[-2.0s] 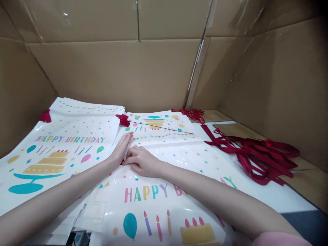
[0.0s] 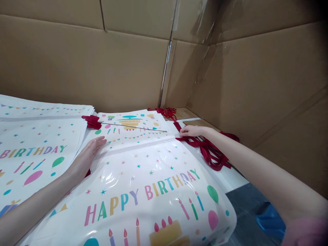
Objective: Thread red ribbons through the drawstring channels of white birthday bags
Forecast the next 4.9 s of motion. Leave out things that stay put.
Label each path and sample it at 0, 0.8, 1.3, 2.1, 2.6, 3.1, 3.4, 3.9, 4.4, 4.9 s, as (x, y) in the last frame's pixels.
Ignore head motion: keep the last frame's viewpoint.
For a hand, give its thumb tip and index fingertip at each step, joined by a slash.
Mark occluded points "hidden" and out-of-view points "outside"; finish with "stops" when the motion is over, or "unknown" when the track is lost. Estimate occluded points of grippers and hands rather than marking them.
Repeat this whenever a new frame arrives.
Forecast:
right hand: (180, 137)/(183, 137) (185, 135)/(184, 136) (190, 138)/(183, 135) (186, 137)/(183, 135) (186, 135)/(185, 134) stops

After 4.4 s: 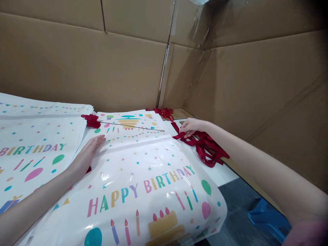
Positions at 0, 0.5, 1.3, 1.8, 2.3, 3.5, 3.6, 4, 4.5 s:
left hand: (97, 137)/(105, 137) (97, 137)/(105, 136) (98, 138)/(105, 137) (99, 138)/(106, 137) (100, 138)/(107, 137) (100, 140)/(107, 137) (101, 140)/(107, 138) stops

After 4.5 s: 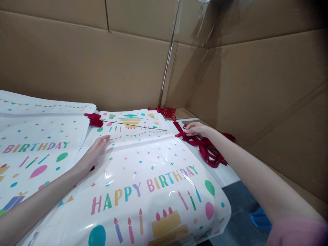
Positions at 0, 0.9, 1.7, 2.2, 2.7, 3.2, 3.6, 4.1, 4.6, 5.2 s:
white Happy Birthday bag: (143, 184) (144, 186) (144, 185) (132, 185) (131, 176) (132, 183) (134, 184) stops
left hand: (106, 140)/(111, 137) (103, 137)/(110, 137) (116, 152)/(121, 143) (111, 155)/(115, 143) (108, 156)/(114, 143) stops
right hand: (183, 134)/(187, 130) (170, 130)/(168, 130) (150, 151)/(148, 141) (146, 153)/(146, 142) (153, 150)/(153, 140) (159, 148)/(163, 138) (172, 147)/(176, 139) (174, 134)/(178, 141) (178, 133)/(180, 138) (182, 135)/(182, 137)

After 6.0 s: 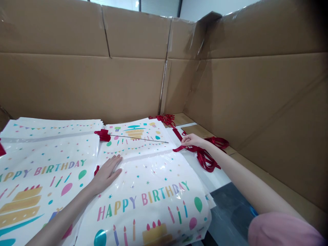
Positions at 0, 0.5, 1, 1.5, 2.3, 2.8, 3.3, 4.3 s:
red drawstring ribbon: (179, 148) (179, 148) (179, 149) (179, 149) (98, 176) (98, 181) (97, 176) (81, 208)
left hand: (120, 170)/(122, 159) (121, 170)/(123, 159) (121, 170)/(123, 159) (120, 170)/(123, 159) (83, 183)/(94, 180) (99, 169)/(108, 165) (115, 154)/(117, 147) (102, 166)/(103, 172)
right hand: (181, 146)/(183, 145) (181, 145)/(183, 145) (180, 147)/(183, 146) (181, 147)/(183, 147) (101, 178)/(94, 177) (133, 156)/(129, 153) (155, 146)/(155, 142) (145, 156)/(143, 151)

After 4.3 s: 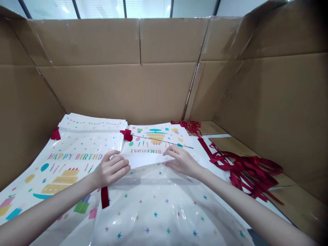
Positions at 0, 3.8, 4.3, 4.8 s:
white Happy Birthday bag: (164, 208) (116, 115) (52, 105) (62, 161)
red drawstring ribbon: (105, 197) (109, 81) (18, 49) (73, 109)

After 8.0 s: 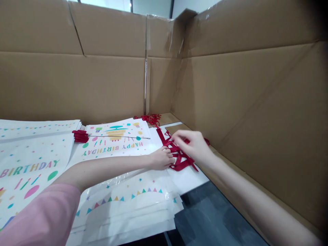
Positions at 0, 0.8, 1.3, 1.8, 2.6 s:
right hand: (177, 141)/(175, 146) (195, 140)/(193, 138) (193, 146)/(188, 143) (192, 145)/(186, 140) (191, 145)/(186, 144)

